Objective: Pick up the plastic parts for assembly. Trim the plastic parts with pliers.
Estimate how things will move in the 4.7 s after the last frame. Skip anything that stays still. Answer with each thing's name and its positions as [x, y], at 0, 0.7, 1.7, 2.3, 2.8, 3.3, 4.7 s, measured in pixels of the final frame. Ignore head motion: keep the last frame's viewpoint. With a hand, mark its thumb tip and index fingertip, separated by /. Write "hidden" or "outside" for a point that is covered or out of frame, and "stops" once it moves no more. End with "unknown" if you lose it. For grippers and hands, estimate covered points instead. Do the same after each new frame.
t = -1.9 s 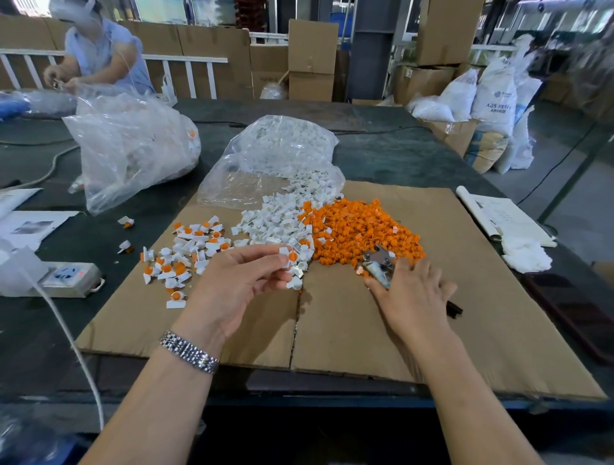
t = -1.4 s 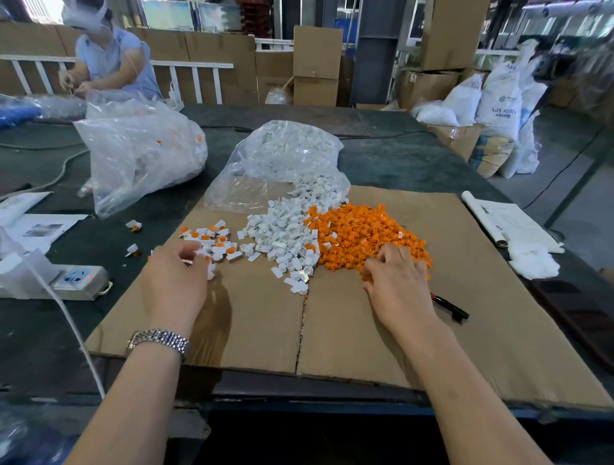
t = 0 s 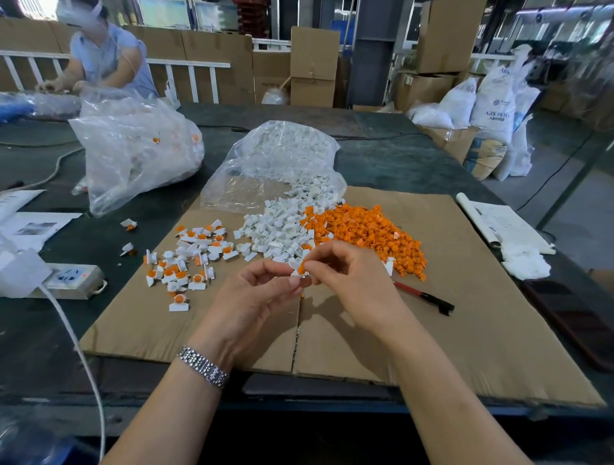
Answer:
red and black pliers: [395, 287] [395, 287] [395, 287] [395, 287] [395, 287] [395, 287] [318, 299]
white plastic clip: [296, 274] [295, 264] [292, 264] [291, 268] [299, 268] [295, 269] [271, 249]
orange plastic cap: [302, 268] [304, 263] [304, 260] [302, 266] [309, 270] [305, 276] [279, 249]
left hand: [296, 286]/[292, 273] [294, 272]/[302, 263] [291, 273]/[305, 261] [292, 276]/[307, 258] [305, 272]/[303, 267] [301, 280]/[300, 277] [275, 249]/[273, 249]
right hand: [308, 264]/[306, 263] [305, 262]/[304, 260] [304, 271]/[303, 242] [299, 283]/[299, 254] [309, 277]/[306, 260] [305, 284]/[300, 264] [303, 287]/[305, 303]

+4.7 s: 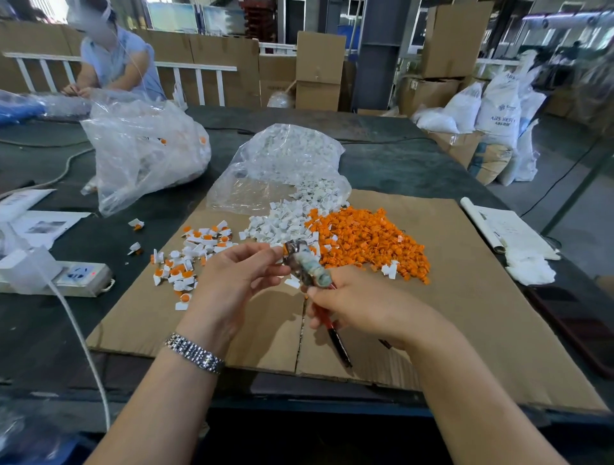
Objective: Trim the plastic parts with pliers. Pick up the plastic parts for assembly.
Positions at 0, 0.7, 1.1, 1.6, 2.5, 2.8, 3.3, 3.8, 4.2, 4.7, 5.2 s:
red and black pliers: [323, 299] [341, 290] [399, 290] stops
white plastic clip: [277, 250] [261, 257] [236, 257] hidden hidden hidden hidden hidden hidden hidden hidden
orange plastic cap: [285, 250] [266, 254] hidden hidden hidden hidden hidden hidden hidden hidden hidden
white plastic clip: hidden hidden hidden [279, 260] [299, 273] [302, 268] [293, 267] [296, 276] [298, 278] [308, 274] [298, 265]
orange plastic cap: hidden hidden hidden hidden [303, 267] [307, 263] [303, 264] [305, 276] [308, 279] [315, 277] [304, 265]
left hand: [281, 250]/[279, 250] [258, 251]/[259, 253] [249, 252]/[254, 247] [278, 265]/[280, 255] [292, 276]/[305, 263] [293, 270]/[308, 263] [292, 272]/[311, 271] [297, 282]/[317, 280] [300, 284]/[322, 284] [311, 278]/[308, 274] [300, 265]/[298, 261]
right hand: [308, 288]/[309, 304] [312, 277]/[324, 292] [371, 284]/[401, 272] [343, 278]/[334, 273] [307, 263]/[307, 263] [307, 262]/[308, 263] [301, 278]/[304, 258] [305, 288]/[302, 268] [303, 294]/[305, 276] [310, 287]/[316, 270] [350, 274]/[366, 262]

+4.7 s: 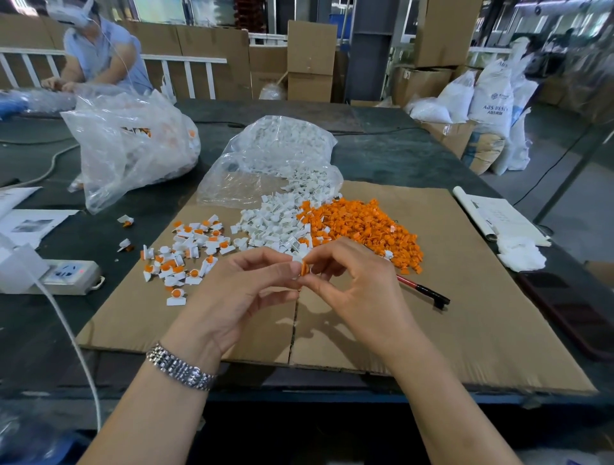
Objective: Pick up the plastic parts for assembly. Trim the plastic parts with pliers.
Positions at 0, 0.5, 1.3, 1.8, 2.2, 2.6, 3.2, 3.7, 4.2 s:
red and black pliers: [393, 278] [389, 279] [311, 289] [301, 293] [299, 292] [356, 278] [374, 290] stops
white plastic clip: [297, 266] [288, 256] [265, 235] [263, 241] [262, 245] [271, 244] [281, 248] [286, 249] [262, 262]
orange plastic cap: [305, 268] [293, 256] [273, 233] [268, 240] [269, 244] [279, 241] hidden hidden [268, 264]
left hand: [300, 269]/[298, 266] [289, 256]/[288, 252] [271, 231]/[267, 231] [263, 241]/[262, 241] [264, 247]/[262, 247] [267, 238]/[272, 240] [275, 247]/[278, 245] [281, 251]/[285, 248] [259, 258]/[262, 254]
right hand: [301, 278]/[306, 261] [342, 265]/[358, 252] [300, 279]/[292, 287] [276, 274]/[279, 288] [274, 277]/[286, 299] [330, 265]/[341, 276] [279, 247]/[298, 270] [289, 253]/[301, 279] [289, 266]/[297, 274]

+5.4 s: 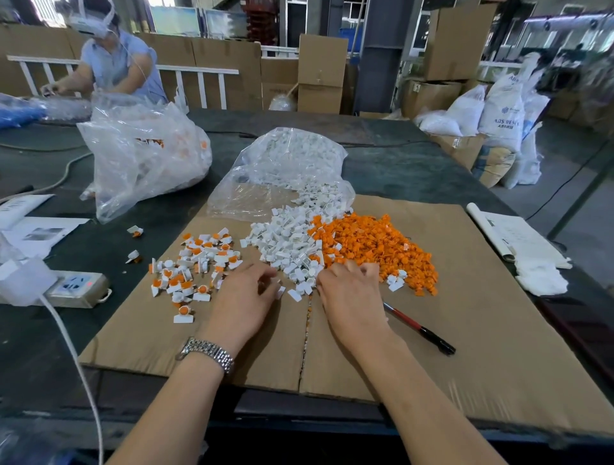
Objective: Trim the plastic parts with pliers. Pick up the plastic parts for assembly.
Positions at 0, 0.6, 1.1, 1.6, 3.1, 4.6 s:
white plastic clip: [279, 290] [264, 274] [307, 283] [313, 290] [305, 285] [302, 291]
orange plastic cap: hidden [313, 291] [322, 279] hidden [313, 286] [309, 292]
left hand: [276, 279]/[276, 268] [263, 273]/[271, 267] [309, 294]/[314, 279] [313, 296]/[316, 281] [308, 283]/[313, 282] [304, 298]/[303, 294]
right hand: [326, 280]/[320, 283] [320, 294]/[312, 288] [329, 279]/[325, 272] [322, 287]/[320, 283] [307, 294]/[311, 278] [305, 301]/[302, 282]

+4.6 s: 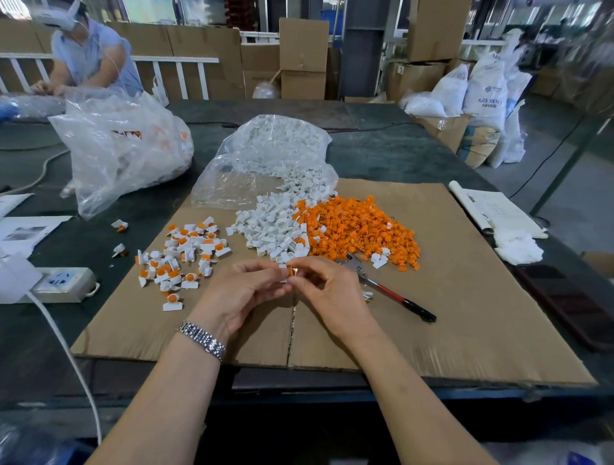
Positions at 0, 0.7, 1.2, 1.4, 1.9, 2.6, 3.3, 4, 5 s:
red and black pliers: [373, 290] [344, 274] [311, 289] [308, 290] [307, 293] [381, 282] stops
white plastic clip: [287, 271] [279, 253] [271, 240] [272, 243] [275, 251] [194, 256] hidden hidden hidden
orange plastic cap: [294, 271] [284, 251] [278, 240] [279, 243] [280, 247] hidden hidden hidden hidden
white plastic clip: hidden hidden hidden hidden hidden hidden [267, 260] [285, 261] [281, 253]
left hand: [289, 277]/[288, 274] [281, 255]/[279, 253] [279, 243]/[274, 243] [275, 246]/[273, 247] [273, 249]/[275, 250] [196, 250]/[195, 242] [262, 260]/[267, 251] [282, 267]/[285, 251] [284, 259]/[286, 253]
right hand: [291, 280]/[287, 263] [334, 274]/[337, 283] [288, 270]/[294, 287] [279, 262]/[290, 289] [278, 262]/[291, 298] [349, 269]/[377, 262] [329, 260]/[328, 260] [290, 251]/[292, 254] [290, 263]/[290, 238]

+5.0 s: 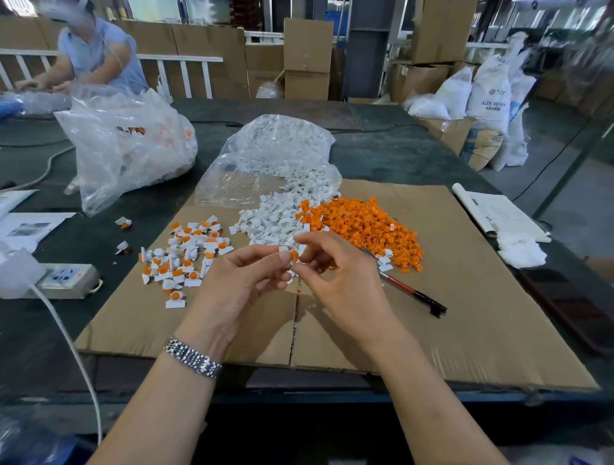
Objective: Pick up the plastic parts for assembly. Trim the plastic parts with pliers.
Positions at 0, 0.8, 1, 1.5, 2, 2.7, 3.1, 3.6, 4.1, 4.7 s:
red and black pliers: [386, 282] [387, 284] [387, 286] [319, 284] [308, 289] [321, 286] [388, 285] stops
white plastic clip: [285, 253] [281, 256] [283, 255] [271, 234] [269, 237] [268, 245] [226, 252] stops
orange plastic cap: [294, 255] [289, 257] [291, 257] [280, 235] [276, 237] [273, 242] [222, 247] stops
left hand: [289, 259]/[291, 253] [286, 263]/[286, 256] [288, 263]/[287, 255] [277, 238]/[272, 232] [273, 241]/[274, 239] [265, 242]/[267, 243] [230, 256]/[233, 245] [290, 266]/[288, 261] [282, 272]/[282, 263] [279, 267]/[291, 256]
right hand: [294, 264]/[294, 239] [358, 282]/[392, 267] [368, 285]/[390, 280] [313, 281]/[306, 288] [291, 277]/[291, 289] [289, 266]/[305, 294] [355, 280]/[387, 269] [326, 262]/[338, 253] [328, 255]/[330, 257] [305, 242]/[304, 244]

